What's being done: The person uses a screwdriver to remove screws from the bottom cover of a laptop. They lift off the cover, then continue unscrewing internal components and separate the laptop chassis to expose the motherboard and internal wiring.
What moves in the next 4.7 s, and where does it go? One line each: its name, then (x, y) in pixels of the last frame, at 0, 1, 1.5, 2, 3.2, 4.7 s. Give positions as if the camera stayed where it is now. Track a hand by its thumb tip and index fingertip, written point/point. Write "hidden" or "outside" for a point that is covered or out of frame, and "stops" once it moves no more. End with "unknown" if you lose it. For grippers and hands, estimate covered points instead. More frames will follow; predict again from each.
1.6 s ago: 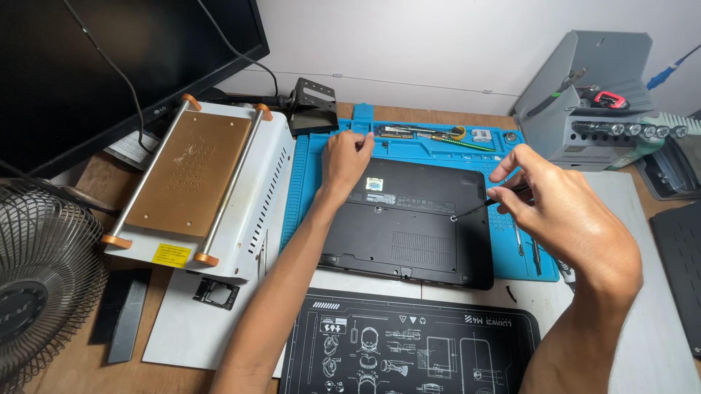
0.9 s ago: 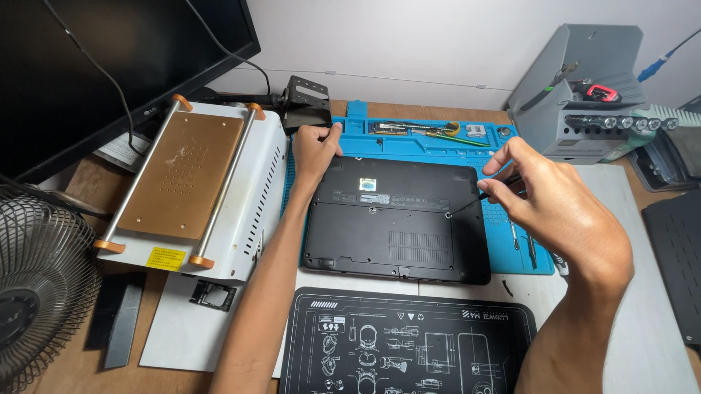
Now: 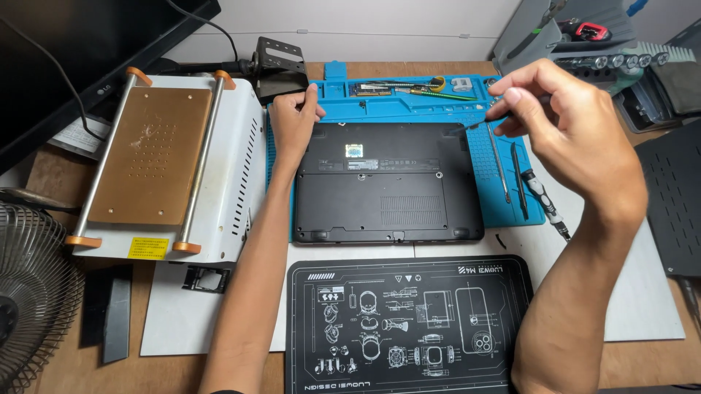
black screwdriver with blue cap: (498, 116) (494, 194) (508, 191) hidden (482, 190) (482, 190)
metal pry spudger: (498, 164) (498, 164) (498, 164) (474, 159) (469, 193) (403, 213)
left hand: (314, 85)/(325, 116) (320, 86)/(332, 112) (320, 84)/(331, 116) (321, 85)/(332, 116) (324, 84)/(333, 115) (328, 84)/(339, 115)
right hand: (510, 91)/(495, 97) (483, 192)/(477, 177) (501, 187)/(502, 175) (505, 190)/(506, 177) (564, 179)/(583, 170) (492, 198)/(504, 184)

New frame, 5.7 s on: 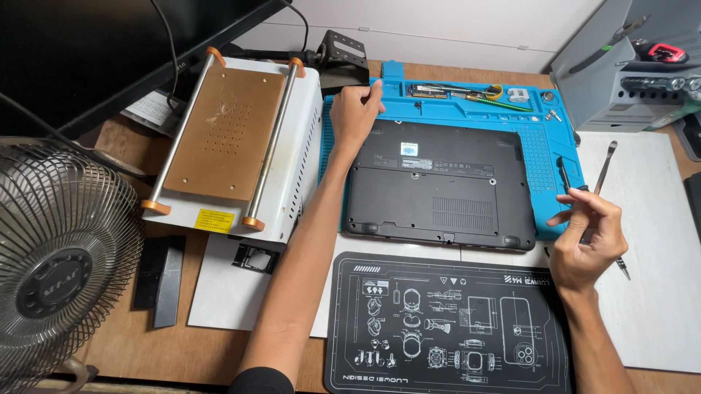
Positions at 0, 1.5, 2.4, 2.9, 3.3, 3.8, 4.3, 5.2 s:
metal pry spudger: (599, 186) (555, 225) (412, 273) (392, 283) (392, 286) (388, 283) (387, 285) (380, 280)
right hand: (585, 201)/(574, 194) (543, 232)/(536, 204) (403, 273)/(404, 271) (393, 284)/(392, 281) (380, 359)/(379, 308) (375, 337)/(385, 312) (372, 339)/(388, 321) (364, 332)/(384, 322)

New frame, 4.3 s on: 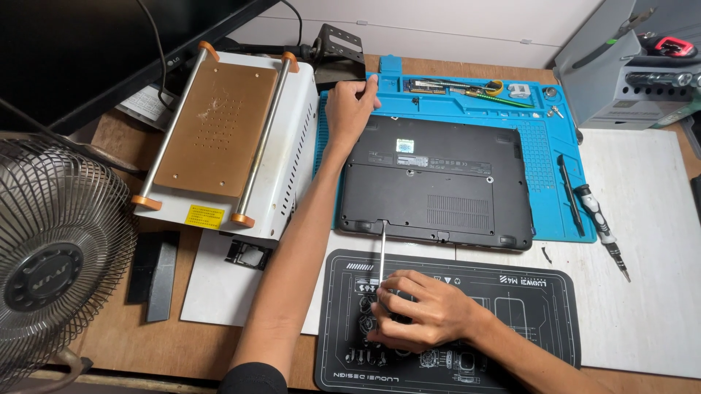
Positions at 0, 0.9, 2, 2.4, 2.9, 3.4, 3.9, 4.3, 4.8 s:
metal pry spudger: (381, 278) (375, 273) (375, 277) (384, 278) (394, 273) (393, 273) (398, 277) (390, 272) (392, 272)
right hand: (365, 332)/(382, 314) (357, 325)/(378, 315) (380, 294)/(364, 291) (379, 287)/(363, 298) (388, 277)/(370, 284) (371, 319)/(358, 312) (367, 323)/(371, 319) (358, 330)/(372, 311) (361, 321)/(384, 318)

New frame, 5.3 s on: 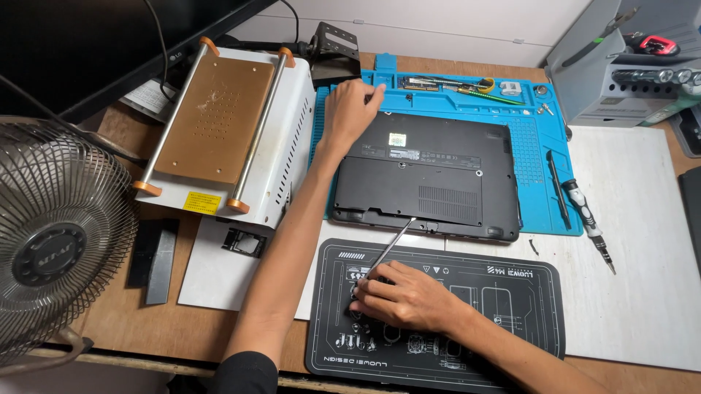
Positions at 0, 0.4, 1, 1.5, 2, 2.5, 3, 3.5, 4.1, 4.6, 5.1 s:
metal pry spudger: (380, 259) (376, 258) (377, 251) (385, 252) (385, 248) (436, 227) (452, 208) (447, 209) (552, 168) (539, 177) (521, 184)
left hand: (384, 86)/(364, 113) (405, 189)/(400, 165) (372, 214)/(371, 175) (368, 216)/(365, 183) (372, 209)/(369, 189) (370, 206)/(369, 191) (372, 208)/(370, 193) (373, 204)/(368, 192) (361, 189)/(361, 179) (353, 186)/(360, 176) (343, 185)/(348, 172)
right hand: (351, 308)/(370, 302) (349, 303)/(359, 297) (349, 299)/(350, 291) (360, 292)/(347, 282) (370, 276)/(348, 275) (401, 229)/(399, 209) (405, 214)/(414, 194) (403, 213)/(412, 197) (561, 163)/(559, 138) (529, 173)/(530, 174) (523, 206)/(522, 191)

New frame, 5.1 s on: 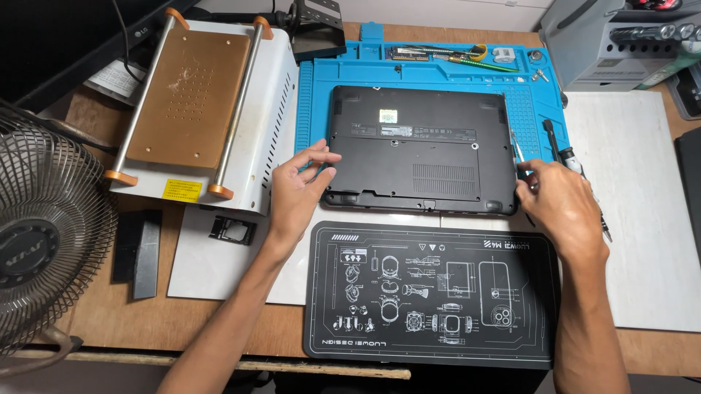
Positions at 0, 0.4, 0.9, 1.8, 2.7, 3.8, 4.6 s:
black screwdriver with blue cap: hidden hidden hidden hidden (525, 93) (415, 98) (409, 102)
metal pry spudger: (520, 162) (519, 154) (523, 134) (521, 112) (520, 167) stops
right hand: (523, 184)/(521, 168) (520, 169)/(524, 171) (517, 136)/(536, 134) (525, 114)/(531, 125) (519, 99)/(507, 86) (418, 77)/(441, 64) (402, 90)/(438, 54)

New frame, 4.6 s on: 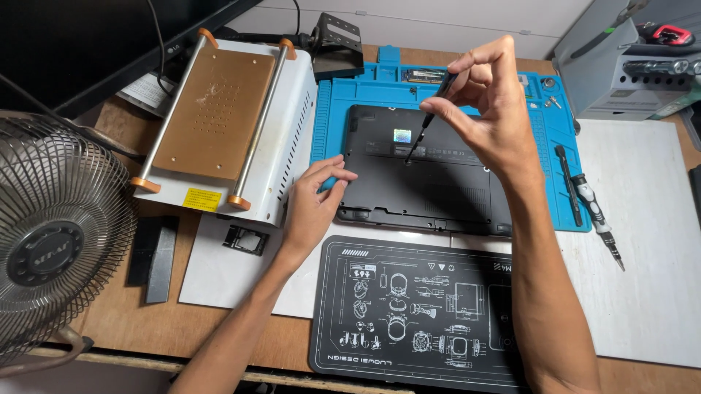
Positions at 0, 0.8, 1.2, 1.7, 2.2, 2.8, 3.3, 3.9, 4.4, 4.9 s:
black screwdriver with blue cap: (430, 114) (436, 114) (433, 117) (431, 110) (431, 110) (430, 107) (419, 109) (403, 100) (449, 199) (456, 198)
tiny cover screw: (407, 162) (409, 164) (409, 162) (407, 162) (409, 162) (410, 164) (372, 178) (356, 177) (348, 165) (349, 166)
left hand: (341, 181)/(356, 178) (341, 183)/(357, 180) (341, 183)/(357, 180) (343, 184)/(358, 181) (343, 184)/(358, 182) (345, 184)/(360, 180) (365, 190)/(365, 177) (351, 180)/(356, 183) (346, 172)/(348, 169) (343, 169)/(347, 168)
right hand: (422, 103)/(459, 71) (452, 94)/(467, 78) (436, 102)/(465, 77) (442, 89)/(454, 75) (443, 91)/(456, 72) (431, 92)/(453, 52) (428, 93)/(466, 44) (411, 114)/(391, 83) (392, 223)/(395, 195) (418, 199)/(405, 179)

